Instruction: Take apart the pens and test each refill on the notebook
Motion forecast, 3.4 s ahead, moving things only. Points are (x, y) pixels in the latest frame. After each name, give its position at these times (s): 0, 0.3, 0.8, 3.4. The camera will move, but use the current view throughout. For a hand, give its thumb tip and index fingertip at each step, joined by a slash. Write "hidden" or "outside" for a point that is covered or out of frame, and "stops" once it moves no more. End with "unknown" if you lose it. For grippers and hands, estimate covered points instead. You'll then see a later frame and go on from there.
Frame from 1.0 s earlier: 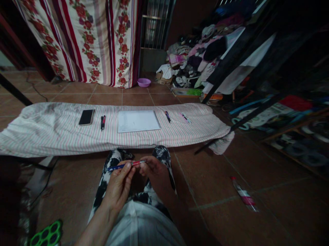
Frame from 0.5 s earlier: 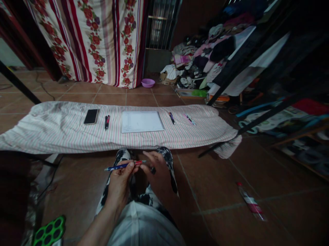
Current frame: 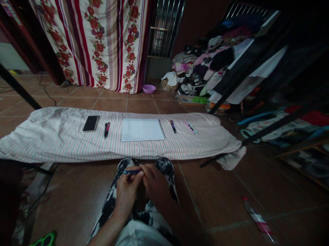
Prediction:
blue patterned pen: (133, 172) (139, 163) (164, 141) (164, 137)
left hand: (142, 172)/(140, 169) (146, 165)/(144, 163) (144, 159)/(146, 156) (143, 148)/(144, 144)
right hand: (144, 173)/(139, 166) (148, 165)/(142, 159) (158, 144)/(157, 146) (157, 137)/(156, 142)

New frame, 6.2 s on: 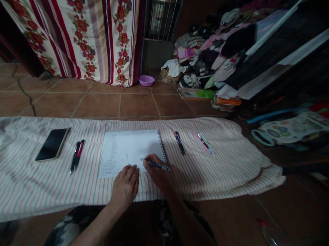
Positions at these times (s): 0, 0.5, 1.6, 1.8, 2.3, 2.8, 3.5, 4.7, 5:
blue patterned pen: (157, 165) (155, 171) (152, 169) stops
left hand: (137, 177)/(141, 170) (135, 184)/(140, 175) (134, 185)/(138, 177) stops
right hand: (146, 161)/(146, 162) (144, 167)/(144, 168) (142, 167)/(142, 169) stops

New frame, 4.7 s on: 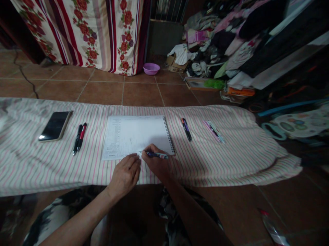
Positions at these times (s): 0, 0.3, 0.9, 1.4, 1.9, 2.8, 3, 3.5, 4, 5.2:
blue patterned pen: (155, 154) (156, 154) (156, 157) (155, 157) (155, 157) (155, 157) (155, 157) (158, 155) (161, 154) (198, 130)
left hand: (139, 167)/(143, 161) (139, 167)/(143, 162) (139, 167)/(143, 162) (139, 167)/(143, 162) (139, 167)/(143, 162) (139, 167)/(143, 162) (139, 167)/(143, 162) (138, 167)/(143, 162) (139, 167)/(143, 162) (155, 167)/(159, 163)
right hand: (145, 151)/(145, 154) (146, 152)/(146, 155) (145, 152)/(145, 154) (145, 153)/(145, 155) (144, 152)/(144, 155) (146, 152)/(146, 155) (146, 152)/(146, 155) (147, 151)/(147, 154) (149, 149)/(149, 151) (188, 133)/(185, 131)

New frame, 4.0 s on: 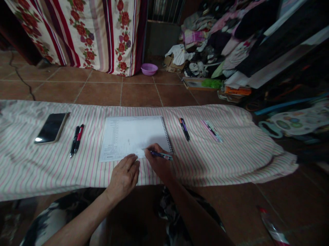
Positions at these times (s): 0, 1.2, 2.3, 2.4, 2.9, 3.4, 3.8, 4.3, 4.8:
blue patterned pen: (159, 154) (194, 129) (195, 126) (196, 127) (188, 128) stops
left hand: (138, 168)/(141, 163) (154, 168)/(157, 163) (150, 169)/(155, 165) (151, 169)/(155, 165) (151, 169)/(156, 166) (151, 168)/(156, 165) (149, 167)/(154, 165) (133, 154)/(138, 150) (95, 144)/(94, 138)
right hand: (147, 150)/(147, 151) (185, 133)/(182, 131) (196, 133)/(199, 131) (196, 134)/(197, 133) (192, 134)/(192, 133) (192, 135)/(191, 132) (190, 134)/(191, 131) (157, 135)/(155, 131) (144, 146)/(140, 145)

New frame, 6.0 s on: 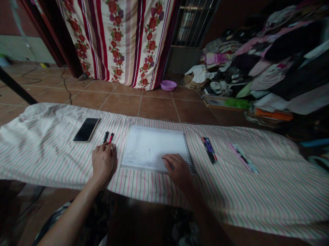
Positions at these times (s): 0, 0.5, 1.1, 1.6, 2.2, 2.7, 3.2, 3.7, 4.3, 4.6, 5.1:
red pen with black grip: (111, 140) (113, 142) (125, 140) (133, 140) (153, 147) (162, 152) (168, 157) stops
left hand: (115, 147)/(114, 145) (113, 148)/(114, 143) (123, 146)/(125, 139) (136, 141)/(133, 140) (154, 149)/(152, 146) (165, 154)/(163, 150) (168, 160)/(167, 158) (164, 159)/(165, 157) stops
right hand: (166, 160)/(161, 159) (166, 160)/(161, 159) (166, 160)/(162, 159) (166, 160)/(162, 159) (169, 154)/(168, 150) (178, 151)/(175, 150) (180, 151)/(179, 149) (178, 153)/(175, 151) (178, 153)/(174, 153) stops

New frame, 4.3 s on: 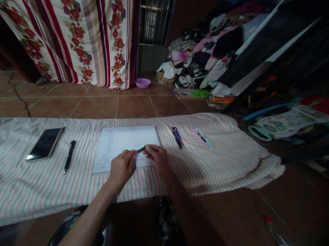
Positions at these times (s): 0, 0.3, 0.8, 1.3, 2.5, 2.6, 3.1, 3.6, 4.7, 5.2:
right hand: (147, 146)/(145, 147) (147, 146)/(145, 146) (148, 145)/(146, 148) (148, 145)/(146, 142) (148, 145)/(147, 148) (148, 145)/(147, 149) (149, 144)/(147, 145) (149, 145)/(147, 146) (153, 143)/(151, 144) (155, 144)/(153, 143)

